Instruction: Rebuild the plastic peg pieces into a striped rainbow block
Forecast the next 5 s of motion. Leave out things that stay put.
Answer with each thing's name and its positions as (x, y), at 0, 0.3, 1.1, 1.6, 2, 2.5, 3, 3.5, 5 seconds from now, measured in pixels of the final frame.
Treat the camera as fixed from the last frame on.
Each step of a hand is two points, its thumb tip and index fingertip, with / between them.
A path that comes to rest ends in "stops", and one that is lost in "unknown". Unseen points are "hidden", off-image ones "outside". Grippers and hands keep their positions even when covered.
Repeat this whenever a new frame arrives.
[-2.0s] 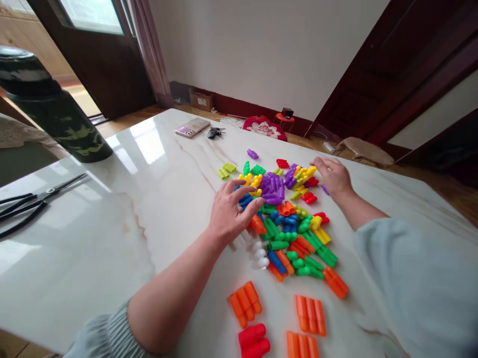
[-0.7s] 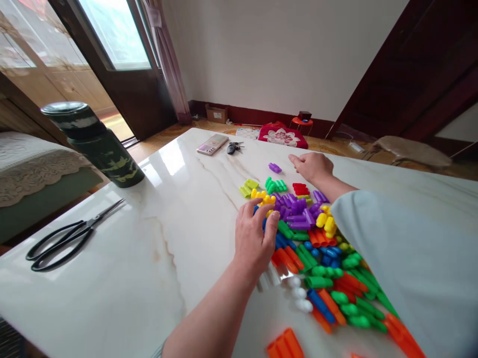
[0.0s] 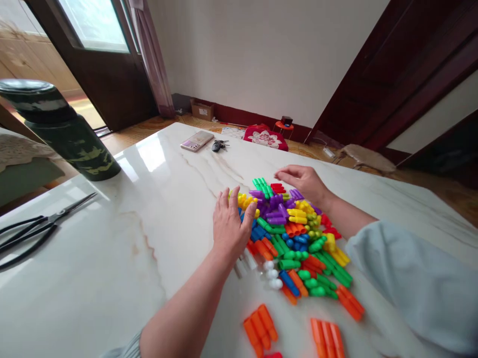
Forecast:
pile of colorful plastic peg pieces: (291, 239) (291, 237) (286, 239) (297, 256) (287, 237) (277, 228) stops
orange three-peg piece: (261, 329) (261, 329) (261, 329) (263, 328) hidden hidden hidden hidden (242, 310)
red two-peg piece: outside outside outside outside (252, 311) (252, 310) (250, 315) (257, 319) (260, 343)
long orange peg block: outside outside outside outside (293, 323) (288, 321) (297, 344) (314, 347) outside
orange three-peg piece: (327, 339) (327, 339) (327, 339) (327, 338) (329, 292) (326, 287) stops
left hand: (253, 204)/(240, 188) (260, 210)/(254, 197) (253, 205)/(254, 197) outside/(272, 321) (268, 341)/(256, 265) (261, 328)/(254, 265) (260, 324)/(246, 263) (261, 330)/(250, 266) (212, 251)/(208, 229)
right hand: (278, 176)/(275, 178) (323, 191)/(314, 195) (331, 267)/(331, 241) outside/(340, 312) (287, 339)/(300, 294) (284, 336)/(298, 295) (283, 341)/(320, 324) (290, 355)/(329, 330) (318, 337)/(321, 297)

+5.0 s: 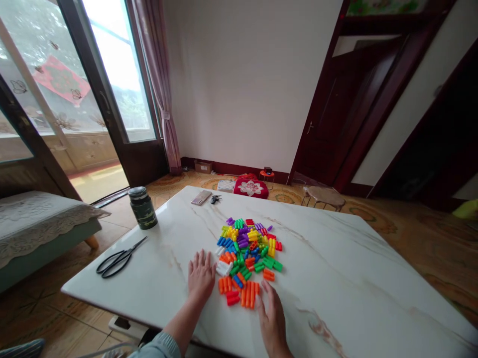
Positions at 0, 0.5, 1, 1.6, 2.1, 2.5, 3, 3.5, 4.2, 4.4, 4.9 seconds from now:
red three-peg piece: (249, 222) (249, 222) (249, 222) (249, 222) (249, 222) (249, 222) (249, 222) (249, 222) (249, 219) (258, 222) (285, 251)
right hand: (260, 295)/(264, 278) (243, 238)/(245, 224) (250, 236)/(248, 233) (258, 230)/(264, 221) (257, 231)/(255, 224) (276, 235)/(276, 232) (276, 247)/(278, 241) (270, 235)/(268, 233) (249, 222)/(247, 218) (260, 225)/(258, 220) (291, 254)/(284, 244)

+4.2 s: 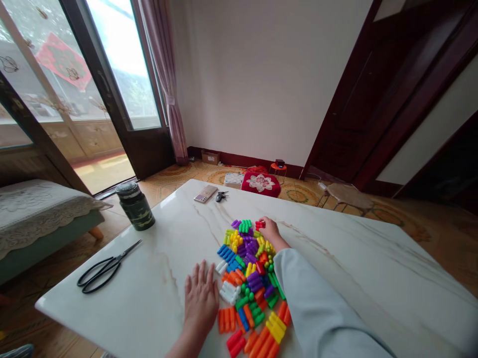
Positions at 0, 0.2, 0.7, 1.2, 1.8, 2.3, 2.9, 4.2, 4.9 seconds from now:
red three-peg piece: (260, 225) (272, 232) (309, 275) (312, 253) (293, 246) (297, 262) (263, 312) stops
small red peg piece: hidden hidden (283, 259) (283, 259) (283, 259) (283, 259) (283, 259) (293, 243) (293, 243)
right hand: (260, 227)/(257, 222) (273, 233)/(271, 226) (313, 275)/(303, 260) (312, 254)/(310, 252) (294, 248)/(292, 244) (297, 263)/(295, 259) (286, 258)/(285, 254) (292, 244)/(296, 235) (273, 244)/(274, 243)

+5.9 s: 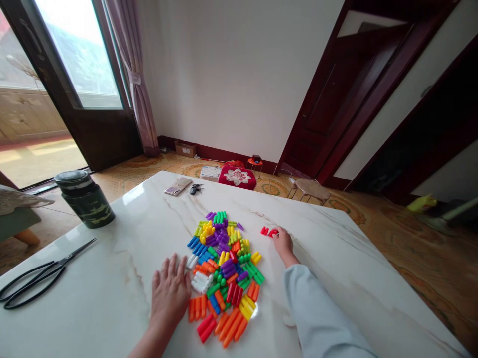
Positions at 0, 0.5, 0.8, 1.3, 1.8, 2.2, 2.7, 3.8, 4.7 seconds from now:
right hand: (275, 234)/(272, 231) (265, 231)/(264, 224) (263, 231)/(262, 232) (261, 235)/(258, 233) (274, 271)/(270, 261) (275, 269)/(269, 260) (270, 253)/(263, 250) (265, 244)/(261, 242) (266, 240)/(265, 244)

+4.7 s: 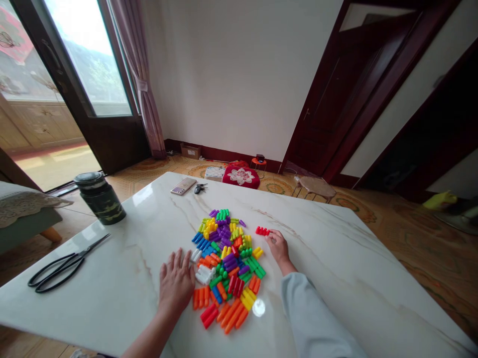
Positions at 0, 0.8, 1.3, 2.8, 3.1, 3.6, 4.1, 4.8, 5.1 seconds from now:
yellow three-peg piece: (248, 298) (248, 298) (251, 292) (246, 302) (243, 297) (251, 286) stops
orange three-peg piece: (201, 297) (201, 297) (199, 299) (184, 301) stops
red two-peg piece: (209, 315) (209, 315) hidden hidden hidden hidden (196, 303) (199, 300) (199, 300)
long orange peg block: (232, 315) (232, 315) (236, 317) hidden hidden hidden (218, 294) stops
orange three-peg piece: (254, 284) (254, 284) (254, 284) hidden (252, 304) (258, 296) stops
left hand: (191, 266)/(189, 252) (186, 265)/(187, 254) (241, 332)/(247, 299) (218, 308)/(233, 295) (217, 308)/(234, 294) (218, 307)/(233, 294) (209, 304)/(195, 269) stops
right hand: (268, 236)/(267, 240) (252, 297)/(262, 275) (251, 297)/(259, 275) (241, 310)/(248, 292) (245, 305)/(247, 292) (254, 302)/(259, 284) (269, 285)/(270, 276) (260, 275)/(262, 271) (264, 274)/(268, 280)

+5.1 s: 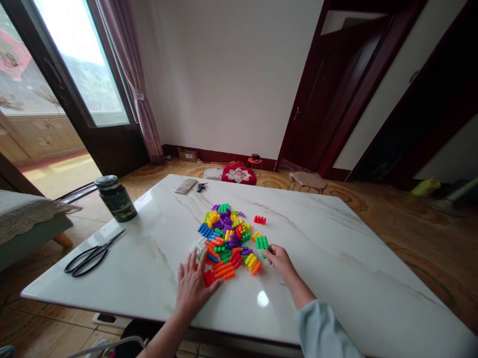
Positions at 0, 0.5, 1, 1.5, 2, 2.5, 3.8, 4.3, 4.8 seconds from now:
green peg piece: (262, 244) (232, 289) (222, 286) (256, 267) (266, 236) (259, 226) stops
left hand: (217, 276)/(205, 251) (231, 275)/(231, 277) (223, 271)/(220, 272) (222, 277)/(221, 264) (215, 274)/(204, 251) stops
right hand: (261, 250)/(265, 256) (231, 292)/(231, 298) (239, 270)/(240, 254) (257, 268)/(258, 267) (269, 238)/(268, 235) (267, 220)/(266, 219) (256, 214)/(255, 214) (262, 215)/(258, 209) (256, 214)/(254, 213)

